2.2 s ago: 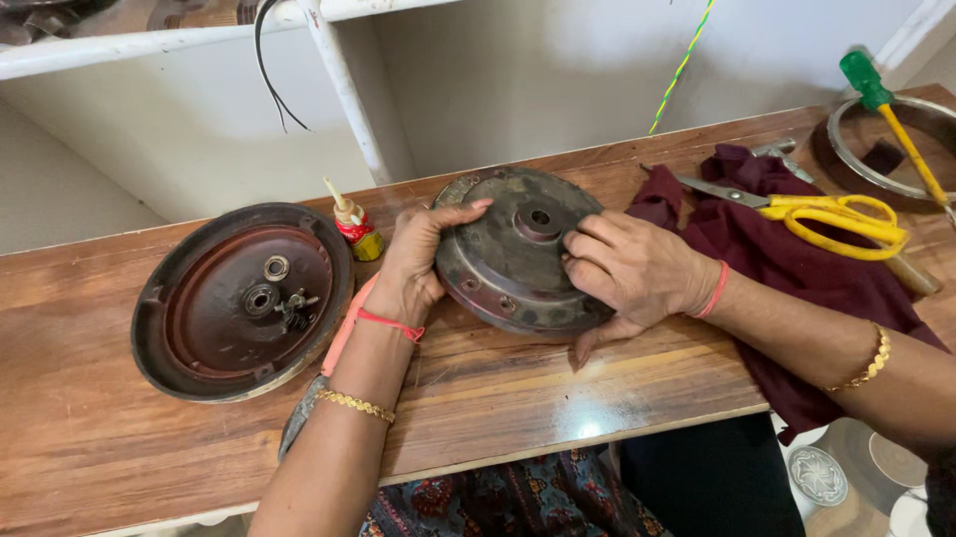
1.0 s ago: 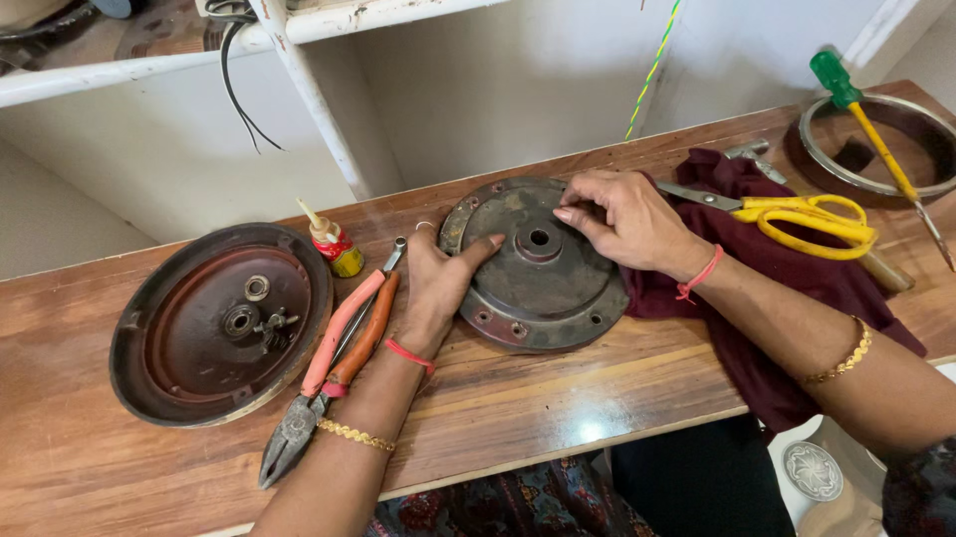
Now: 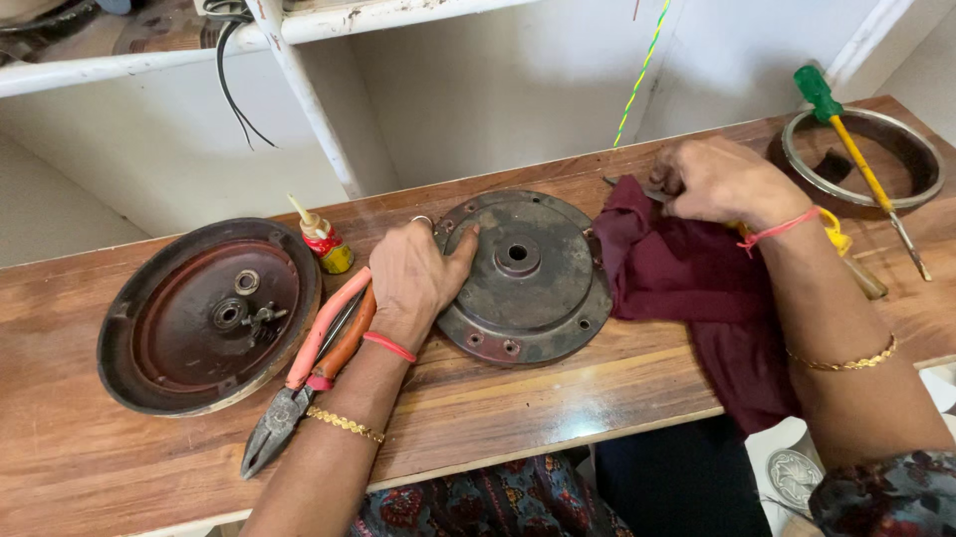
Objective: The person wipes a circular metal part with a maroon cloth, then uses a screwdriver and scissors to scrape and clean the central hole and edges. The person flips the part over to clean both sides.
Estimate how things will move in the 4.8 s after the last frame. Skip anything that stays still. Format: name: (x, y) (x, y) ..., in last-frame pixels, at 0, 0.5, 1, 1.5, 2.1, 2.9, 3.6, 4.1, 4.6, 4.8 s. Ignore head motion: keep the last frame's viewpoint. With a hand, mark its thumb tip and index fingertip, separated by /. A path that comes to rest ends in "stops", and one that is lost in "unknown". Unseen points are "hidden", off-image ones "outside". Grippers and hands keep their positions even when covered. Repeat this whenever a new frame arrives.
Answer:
yellow-handled scissors: (739, 218) (739, 179) (782, 183) (781, 213) (773, 217) stops
screwdriver with green handle and yellow shaft: (856, 154) (856, 154) (856, 154) (856, 154) (844, 141) (424, 86) (402, 102) (417, 112) (381, 120) (380, 120)
small dark piece of sandpaper: (834, 164) (834, 164) (834, 164) (834, 164) (831, 162) (429, 130) (516, 335) (519, 337) (700, 131) (847, 127)
left hand: (473, 233)/(430, 253) (472, 232)/(437, 250) (465, 230)/(436, 246) (466, 229)/(438, 244) (465, 230)/(436, 242) (507, 238)/(499, 214) (496, 212)/(498, 210) (503, 224)/(508, 216) (492, 217)/(497, 212) (493, 215)/(498, 207)
right hand: (678, 211)/(669, 183) (646, 194)/(640, 172) (630, 234)/(663, 214) (648, 209)/(648, 195) (852, 149)/(904, 138) (444, 143)/(430, 134) (573, 146)/(565, 156) (536, 360)/(508, 328) (707, 127)/(705, 109) (818, 120)/(833, 104)

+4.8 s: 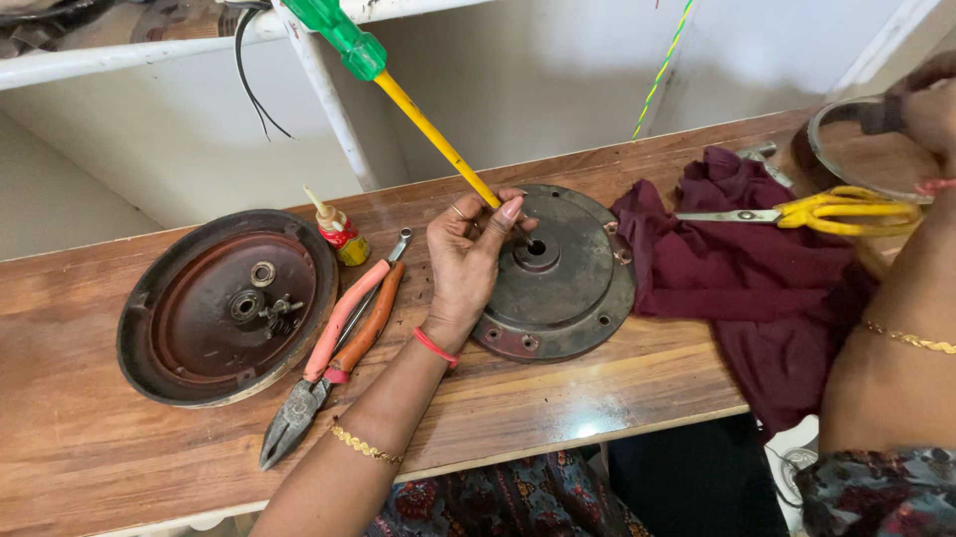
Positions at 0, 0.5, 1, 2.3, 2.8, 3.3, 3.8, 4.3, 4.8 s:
screwdriver with green handle and yellow shaft: (406, 104) (394, 106) (351, 118) (351, 166) (333, 225) (348, 282) (374, 329) (336, 274) (346, 207)
small dark piece of sandpaper: (881, 115) hidden hidden (867, 161) stops
left hand: (514, 204)/(518, 196) (516, 208)/(520, 191) (507, 210)/(508, 205) (516, 224)/(523, 216) (513, 239)/(518, 233) (522, 248)/(526, 239) (525, 258)/(527, 246) (513, 247)/(512, 243) (513, 231)/(512, 232)
right hand: (851, 108)/(867, 91) (846, 97)/(874, 92) (796, 101)/(835, 90) (560, 197)/(566, 185) (563, 198)/(569, 188) (563, 196)/(569, 185) (561, 192)/(571, 183) (561, 196)/(567, 189) (563, 197)/(571, 194)

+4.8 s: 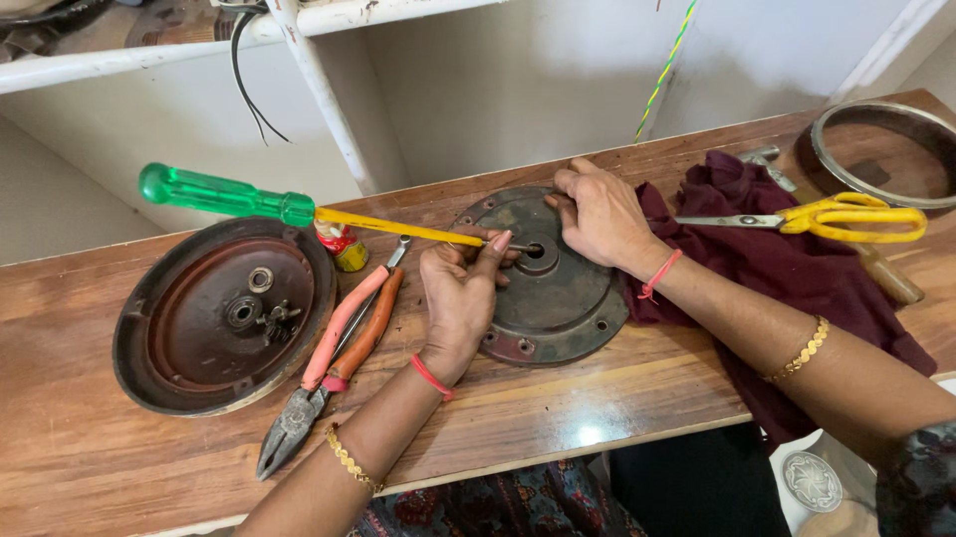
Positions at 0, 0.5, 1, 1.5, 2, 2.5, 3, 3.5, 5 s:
screwdriver with green handle and yellow shaft: (332, 215) (307, 263) (333, 308) (349, 383) (335, 350) (350, 368) (345, 363) (315, 273) (319, 308)
left hand: (506, 238)/(505, 238) (498, 248)/(499, 245) (510, 256)/(513, 250) (513, 259)/(513, 267) (502, 248)/(504, 269) (509, 250)/(509, 273) (506, 249)/(509, 272) (505, 235)/(504, 254) (493, 230)/(503, 264)

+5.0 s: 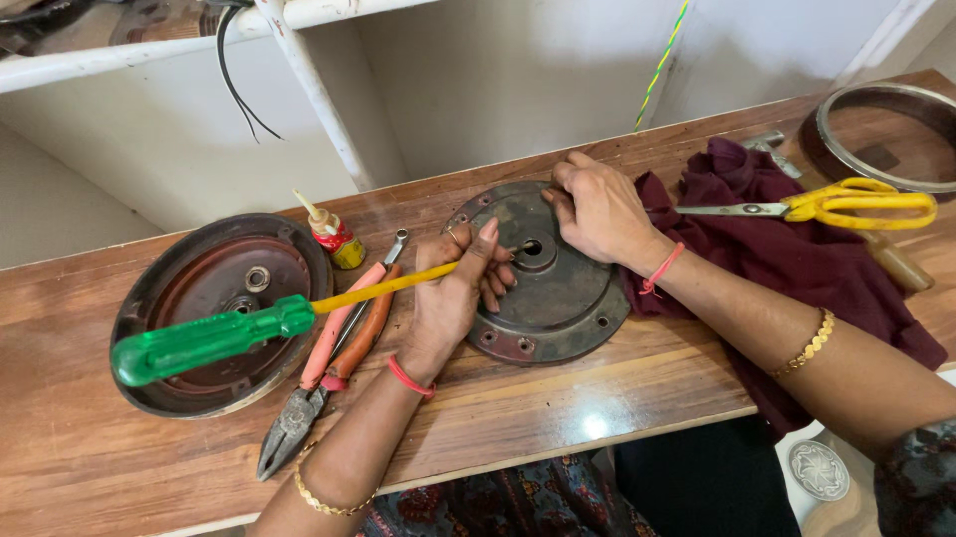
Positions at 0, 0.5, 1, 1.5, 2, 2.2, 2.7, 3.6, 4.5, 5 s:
screwdriver with green handle and yellow shaft: (314, 309) (324, 327) (318, 309) (336, 349) (332, 350) (329, 335) (305, 279) (487, 75) (727, 84) (720, 89)
left hand: (490, 227)/(500, 261) (480, 225)/(498, 264) (491, 229)/(499, 267) (495, 236)/(505, 267) (497, 238)/(506, 268) (499, 235)/(509, 269) (495, 225)/(493, 266) (542, 185)/(545, 169) (538, 288)/(518, 230) (538, 288)/(520, 230)
right hand: (552, 197)/(562, 192) (551, 196)/(560, 192) (551, 196)/(559, 191) (549, 196)/(560, 193) (551, 198)/(560, 194) (550, 198)/(560, 196) (552, 199)/(561, 195) (555, 209)/(525, 172) (614, 148)/(631, 160) (619, 144)/(634, 156)

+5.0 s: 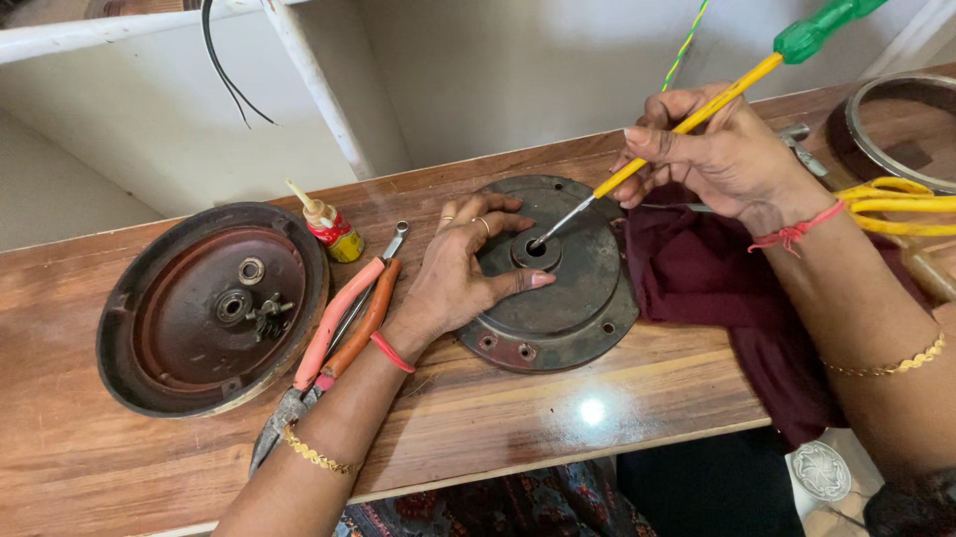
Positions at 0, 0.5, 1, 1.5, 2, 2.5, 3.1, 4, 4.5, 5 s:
dark round metal cover plate with central hub: (539, 273) (539, 273) (536, 279) (537, 280) (532, 270) (528, 273) (536, 283) (521, 256) stops
screwdriver with green handle and yellow shaft: (754, 76) (739, 77) (722, 103) (711, 86) (783, 103) (762, 134) (796, 68) (833, 199) (783, 268) (786, 280)
left hand: (545, 289)/(527, 226) (547, 288)/(528, 226) (535, 288)/(529, 230) (536, 293)/(529, 234) (532, 282)/(519, 225) (527, 285)/(515, 231) (532, 296)/(528, 239) (535, 247)/(496, 205) (535, 259)/(513, 208) (536, 253)/(507, 211)
right hand: (639, 136)/(654, 149) (635, 141)/(638, 146) (636, 165)/(635, 163) (590, 197)/(589, 191) (575, 209)/(593, 198) (581, 210)/(598, 200) (602, 207)/(612, 196) (578, 233)/(604, 224) (554, 237)/(575, 233) (561, 242)/(584, 241)

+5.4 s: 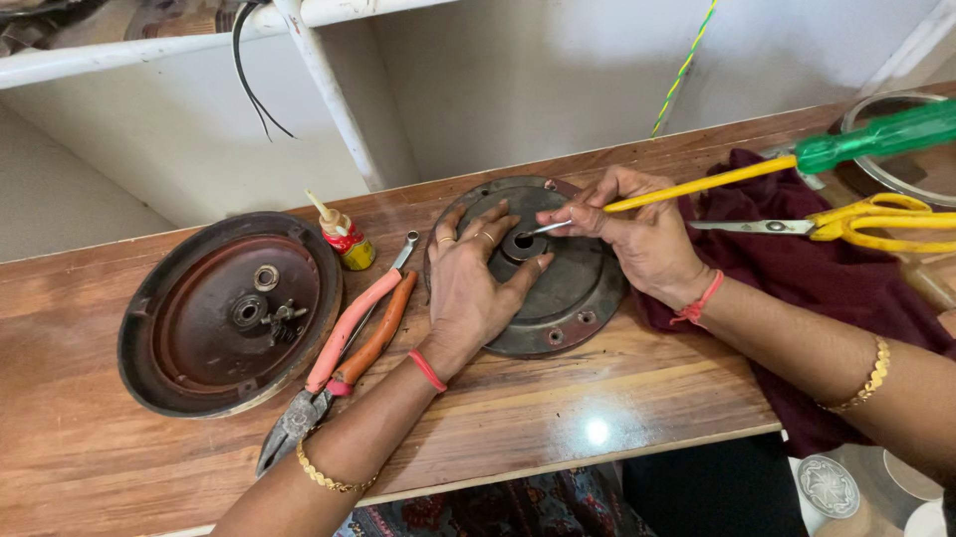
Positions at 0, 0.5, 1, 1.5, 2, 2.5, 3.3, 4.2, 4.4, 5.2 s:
screwdriver with green handle and yellow shaft: (780, 164) (761, 137) (760, 149) (766, 161) (763, 160) (797, 158) (798, 212) (809, 186) (806, 203) (800, 222)
right hand: (582, 208)/(599, 208) (572, 207)/(585, 204) (580, 221)/(581, 210) (592, 196)/(595, 201) (585, 204)/(593, 204) (589, 208)/(600, 215) (578, 227)/(593, 242) (580, 217)/(600, 226) (580, 219)/(598, 228) (574, 226)/(594, 234)

